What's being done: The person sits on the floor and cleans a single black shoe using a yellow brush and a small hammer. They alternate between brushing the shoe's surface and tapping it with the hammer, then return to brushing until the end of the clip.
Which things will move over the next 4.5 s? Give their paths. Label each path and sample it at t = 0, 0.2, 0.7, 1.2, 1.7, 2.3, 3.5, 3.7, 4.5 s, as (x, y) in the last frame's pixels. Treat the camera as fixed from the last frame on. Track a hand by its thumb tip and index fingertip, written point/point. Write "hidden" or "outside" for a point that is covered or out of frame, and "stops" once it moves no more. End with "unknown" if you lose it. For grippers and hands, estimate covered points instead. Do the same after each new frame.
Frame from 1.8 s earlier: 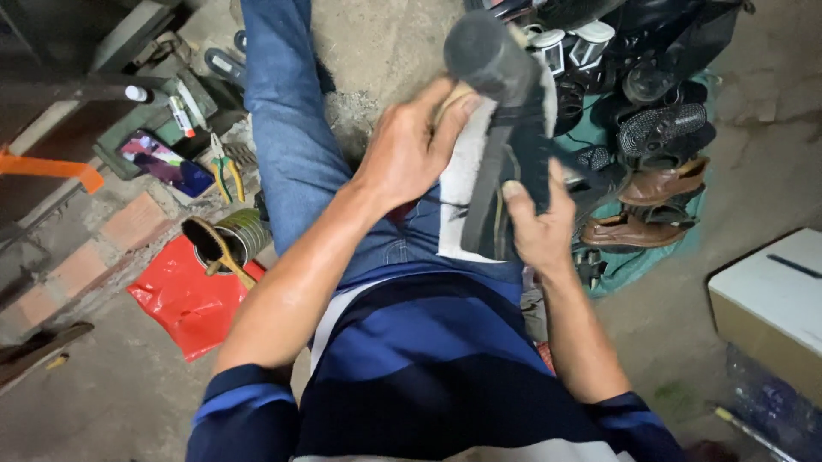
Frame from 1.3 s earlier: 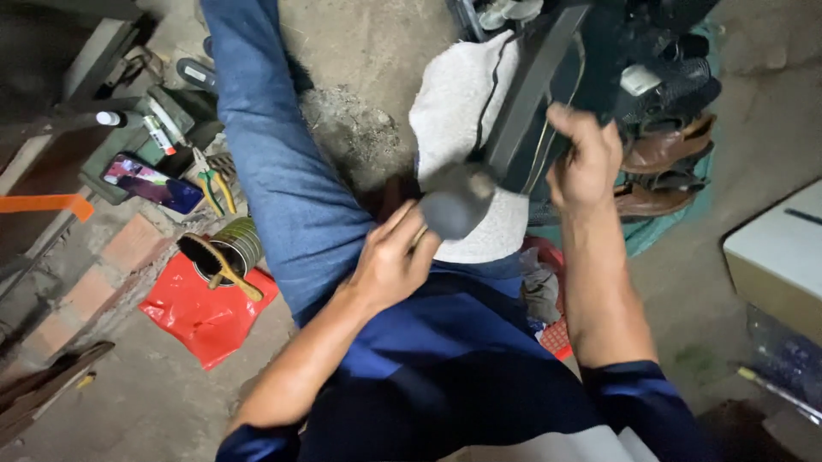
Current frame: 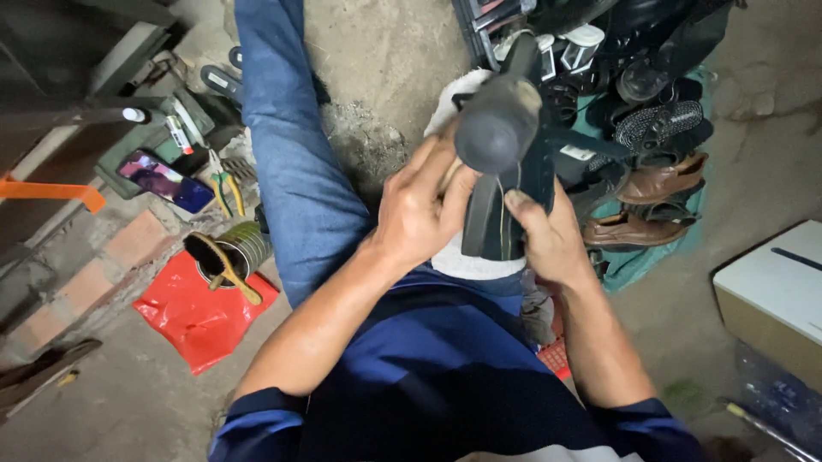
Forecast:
black suede sneaker: (524, 173) (514, 184) (498, 207) (498, 196) (492, 160) (520, 196) (526, 163) (505, 170) (484, 200)
rubber mallet with wooden handle: (485, 139) (458, 194) (438, 127) (417, 159) (408, 149) (374, 183) (413, 196) (395, 233) (420, 232)
left hand: (467, 174)/(469, 137) (449, 211)/(456, 192) (437, 166)/(418, 199) (414, 183)/(419, 189) (406, 163)/(414, 141) (370, 201)/(381, 195) (404, 222)/(393, 167) (399, 249)/(388, 190) (419, 244)/(409, 189)
right hand: (510, 192)/(509, 181) (512, 222)/(501, 206) (518, 245)/(495, 202) (554, 241)/(516, 211) (538, 174)/(503, 170) (488, 205)/(496, 200) (499, 211)/(502, 184) (490, 210)/(491, 205) (480, 214)/(473, 214)

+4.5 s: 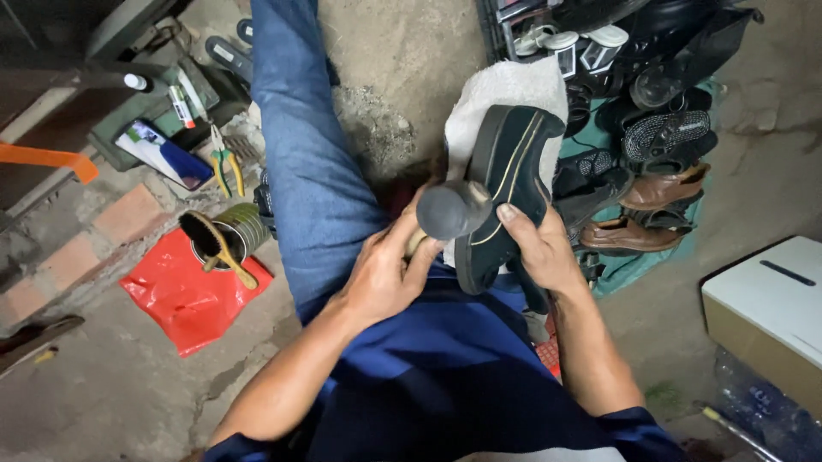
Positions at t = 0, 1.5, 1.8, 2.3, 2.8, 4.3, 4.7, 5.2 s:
black suede sneaker: (506, 190) (499, 205) (496, 206) (493, 207) (496, 206) (493, 199) (514, 204) (542, 166)
rubber mallet with wooden handle: (443, 218) (463, 191) (471, 168) (464, 173) (461, 127) (463, 130) (400, 79) (411, 50)
left hand: (441, 230)/(436, 172) (461, 204)/(465, 168) (463, 186)/(466, 160) (462, 197)/(457, 167) (459, 165)/(461, 152) (467, 151)/(457, 123) (391, 105)/(379, 69) (419, 58)/(397, 32)
right hand: (502, 204)/(494, 204) (502, 197)/(522, 160) (499, 197)/(519, 160) (498, 200)/(519, 163) (498, 200)/(517, 162) (489, 198)/(511, 156) (518, 213)/(540, 175) (551, 156)/(558, 117)

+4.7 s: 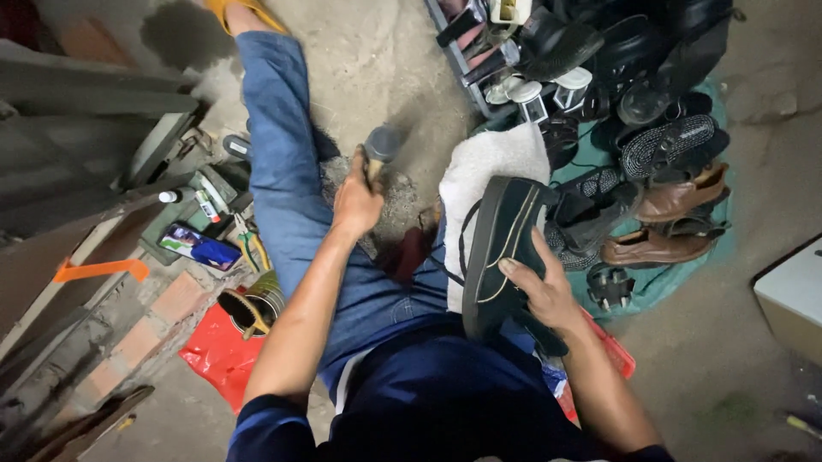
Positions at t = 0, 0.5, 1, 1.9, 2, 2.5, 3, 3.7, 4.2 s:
black suede sneaker: (502, 254) (512, 226) (475, 261) (545, 229) (582, 219) (517, 211) (516, 199) (567, 238) (542, 251)
rubber mallet with wooden handle: (379, 154) (381, 133) (429, 196) (446, 279) (413, 278) (363, 176) (356, 153) (370, 169) (370, 169)
yellow shoe brush: (247, 314) (247, 314) (247, 314) (247, 314) (247, 314) (247, 314) (247, 314) (245, 299) (225, 314)
left hand: (375, 179)/(360, 147) (387, 139)/(367, 117) (454, 230)/(416, 172) (470, 314)/(429, 247) (430, 297)/(397, 247) (365, 196)/(355, 174) (373, 182)/(362, 163) (264, 308)/(239, 307) (226, 326)/(227, 310)
right hand: (506, 264)/(524, 222) (518, 217)/(520, 177) (468, 245)/(473, 198) (535, 239)/(582, 198) (598, 217)/(663, 192) (516, 199)/(525, 166) (524, 187)/(559, 154) (608, 233)/(629, 212) (601, 254)/(577, 229)

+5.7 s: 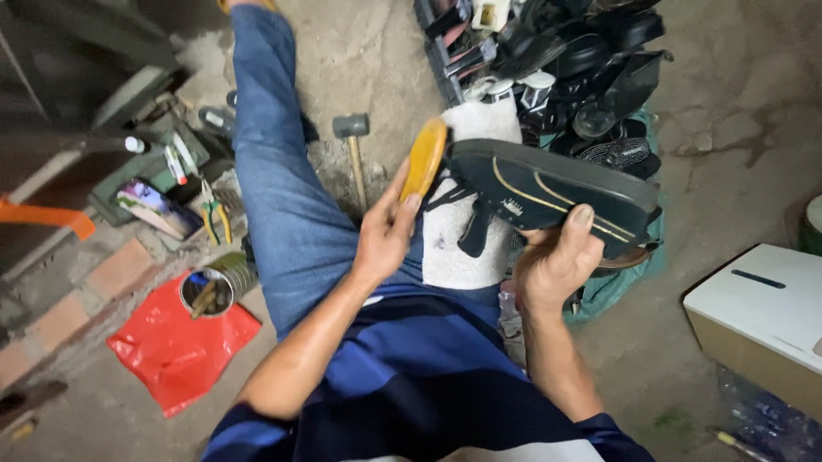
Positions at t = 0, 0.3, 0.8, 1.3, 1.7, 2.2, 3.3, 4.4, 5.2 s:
black suede sneaker: (550, 193) (557, 186) (552, 168) (531, 180) (496, 198) (496, 205) (513, 117) (484, 197) (485, 158)
yellow shoe brush: (424, 164) (467, 188) (523, 210) (488, 258) (483, 207) (474, 151) (446, 197) (436, 123) (482, 199)
left hand: (424, 200)/(419, 161) (453, 229)/(450, 188) (482, 239)/(487, 195) (457, 279)/(471, 242) (459, 223)/(468, 186) (451, 178)/(455, 154) (430, 223)/(435, 180) (428, 186)/(431, 164) (454, 224)/(462, 191)
right hand: (587, 199)/(551, 215) (584, 207)/(544, 227) (586, 214)/(555, 232) (551, 154)/(547, 174) (553, 149)/(498, 140) (489, 187)/(485, 150) (453, 217)/(478, 201) (482, 247)/(504, 256) (543, 159)/(488, 148)

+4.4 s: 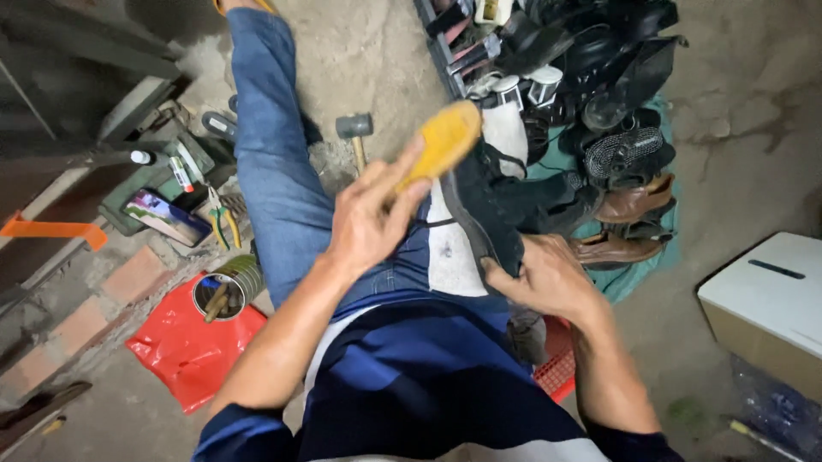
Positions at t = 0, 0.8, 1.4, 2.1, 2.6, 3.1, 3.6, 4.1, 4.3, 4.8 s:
black suede sneaker: (491, 212) (490, 175) (481, 171) (475, 188) (487, 190) (487, 176) (489, 182) (483, 173) (485, 173) (485, 182)
yellow shoe brush: (439, 145) (486, 218) (489, 224) (420, 132) (444, 163) (480, 211) (436, 164) (477, 222) (473, 230) (419, 146)
left hand: (433, 207)/(436, 185) (461, 242)/(468, 209) (445, 240)/(455, 219) (418, 188)/(414, 170) (441, 207)/(445, 172) (451, 245)/(458, 219) (431, 206)/(434, 170) (454, 243)/(461, 209) (454, 252)/(461, 219) (414, 192)/(413, 157)
right hand: (489, 262)/(512, 271) (550, 176)/(493, 164) (570, 183)/(497, 161) (552, 158)/(476, 153) (540, 186)/(499, 175) (575, 173)/(496, 166) (513, 196)/(497, 190) (536, 191)/(508, 188) (541, 184)/(507, 183) (479, 202)/(494, 192)

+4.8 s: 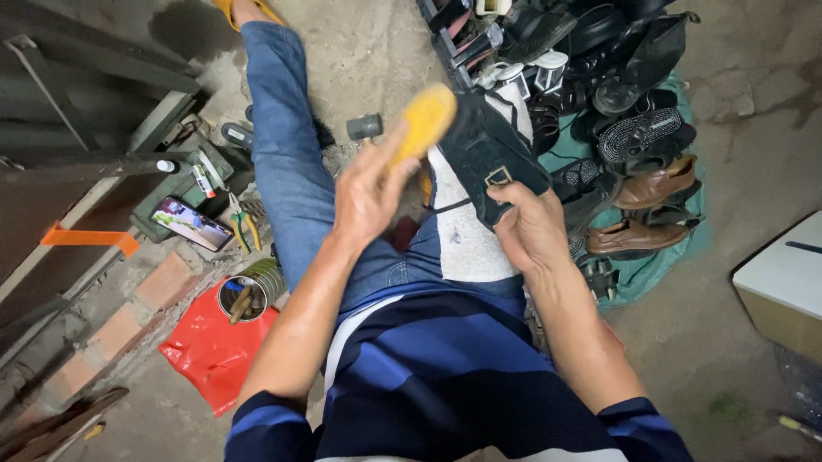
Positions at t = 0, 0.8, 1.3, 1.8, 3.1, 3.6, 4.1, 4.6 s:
black suede sneaker: (488, 157) (482, 175) (488, 149) (499, 125) (499, 131) (508, 144) (499, 144) (499, 133)
yellow shoe brush: (421, 127) (472, 87) (329, 128) (303, 205) (353, 180) (460, 149) (462, 194) (488, 196)
left hand: (419, 174)/(416, 139) (449, 133)/(454, 50) (368, 179)/(359, 148) (310, 233)/(306, 205) (361, 208)/(363, 193) (452, 187)/(449, 184) (459, 220)/(458, 196) (463, 222)/(463, 198)
right hand: (483, 178)/(498, 166) (473, 208)/(473, 187) (495, 169)/(499, 158) (509, 144)/(513, 145) (511, 153)/(507, 156) (511, 166)/(516, 164) (531, 180)/(524, 181) (534, 165)/(528, 162)

